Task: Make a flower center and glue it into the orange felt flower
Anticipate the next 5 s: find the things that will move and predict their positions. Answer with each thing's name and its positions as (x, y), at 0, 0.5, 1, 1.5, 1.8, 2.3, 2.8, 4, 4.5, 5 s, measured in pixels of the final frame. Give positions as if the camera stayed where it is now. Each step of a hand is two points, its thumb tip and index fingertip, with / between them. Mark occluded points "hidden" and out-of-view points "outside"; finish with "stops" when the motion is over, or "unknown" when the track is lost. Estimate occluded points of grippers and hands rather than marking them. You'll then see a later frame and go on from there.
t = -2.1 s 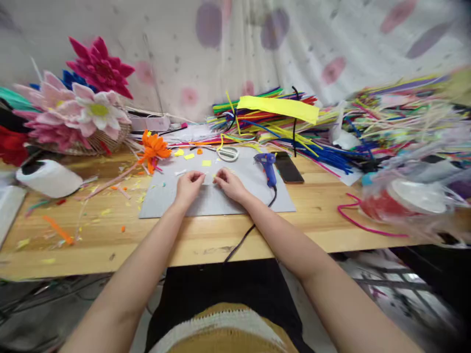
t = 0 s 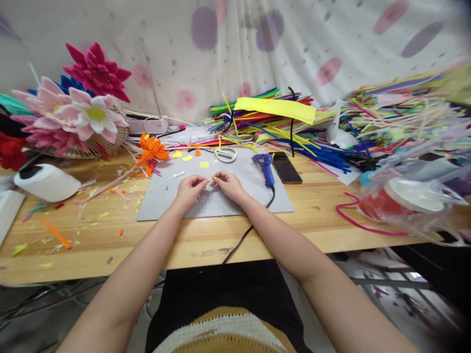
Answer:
right hand: (212, 178)/(212, 180) (210, 181)/(211, 183) (209, 182)/(210, 182) (208, 183)/(210, 181) (210, 181)/(210, 182) (210, 181)/(210, 181) (210, 184)/(210, 184) (212, 182)/(214, 175) (214, 178)/(215, 173) (213, 179)/(216, 170)

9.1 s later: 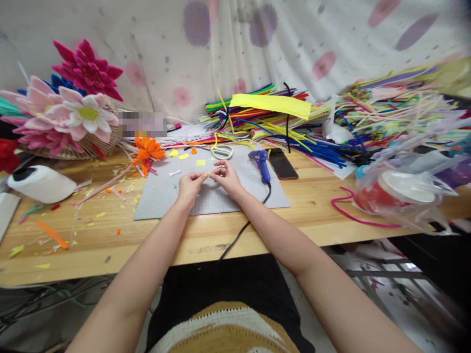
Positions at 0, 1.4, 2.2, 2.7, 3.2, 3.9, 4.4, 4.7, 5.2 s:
blue hot glue gun: (262, 163) (262, 163) (262, 163) (262, 163) (262, 163) (263, 156) (231, 171) stops
right hand: (209, 174)/(215, 166) (207, 179)/(214, 167) (207, 179)/(214, 167) (208, 179)/(216, 168) (217, 176)/(220, 169) (253, 159)/(258, 161) (225, 180)/(232, 182) stops

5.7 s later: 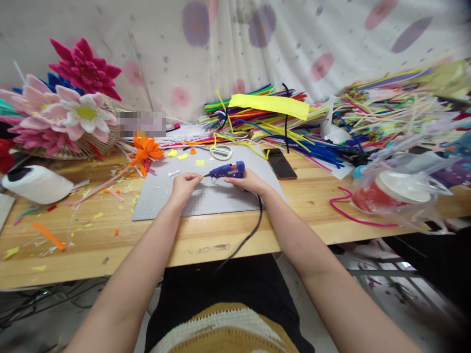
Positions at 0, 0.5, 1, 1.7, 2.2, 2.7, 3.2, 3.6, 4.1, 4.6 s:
blue hot glue gun: (230, 171) (230, 171) (236, 169) (258, 157) (261, 163) stops
left hand: (203, 178)/(203, 177) (203, 177)/(203, 177) (203, 176)/(202, 176) (203, 174)/(200, 176) (207, 174)/(203, 176) (212, 176)/(208, 177) (216, 176)/(212, 178) (213, 173)/(210, 177) (216, 175)/(217, 177) (204, 168)/(201, 173)
right hand: (223, 180)/(231, 182) (223, 181)/(232, 183) (230, 177)/(239, 180) (251, 163)/(256, 164) (228, 162)/(236, 147) (207, 182)/(212, 167) (209, 183)/(212, 171) (209, 183)/(212, 171) (210, 180)/(216, 170) (210, 185)/(215, 174)

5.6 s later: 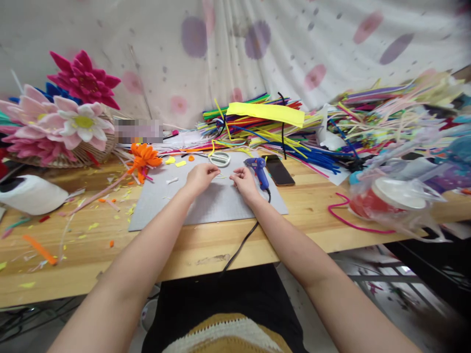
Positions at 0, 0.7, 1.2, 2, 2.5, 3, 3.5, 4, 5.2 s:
thin white flower stamen: hidden hidden hidden hidden hidden hidden (174, 182) (173, 182) (186, 185)
left hand: (220, 173)/(220, 174) (221, 178)/(225, 171) (219, 178)/(222, 170) (139, 178)/(138, 171) (145, 174)/(142, 170) (172, 183)/(170, 172) (171, 183)/(170, 173) (170, 183)/(171, 174) (186, 177)/(186, 180)
right hand: (231, 176)/(235, 172) (227, 179)/(222, 171) (226, 180)/(221, 171) (229, 179)/(223, 172) (219, 172)/(218, 170) (184, 177)/(178, 171) (181, 178)/(175, 174) (203, 178)/(200, 171) (215, 165)/(216, 157)

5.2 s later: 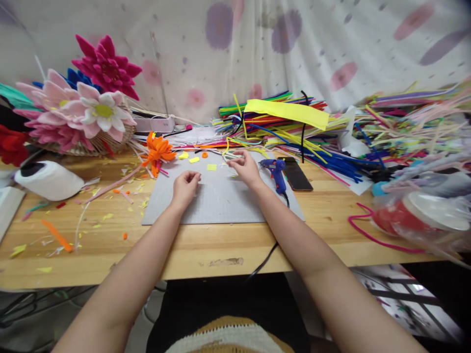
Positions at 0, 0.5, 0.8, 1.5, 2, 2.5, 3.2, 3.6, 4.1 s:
blue hot glue gun: (277, 172) (277, 172) (277, 172) (278, 172) (283, 158) (227, 163) (240, 167) (238, 178) (238, 177)
thin white flower stamen: (200, 182) (199, 183) (199, 183) (205, 183) (207, 182) (213, 184) (209, 182) stops
left hand: (200, 174)/(200, 176) (198, 174)/(197, 177) (198, 174)/(198, 177) (204, 178)/(206, 177) (205, 179)/(201, 163) (210, 182)/(201, 161) (208, 183)/(208, 185) stops
right hand: (231, 163)/(232, 155) (216, 168)/(213, 162) (216, 174)/(216, 166) (273, 175)/(284, 178) (268, 163)/(271, 162) (211, 176)/(218, 169) (231, 174)/(238, 179) (231, 186)/(234, 186) (231, 185)/(232, 185)

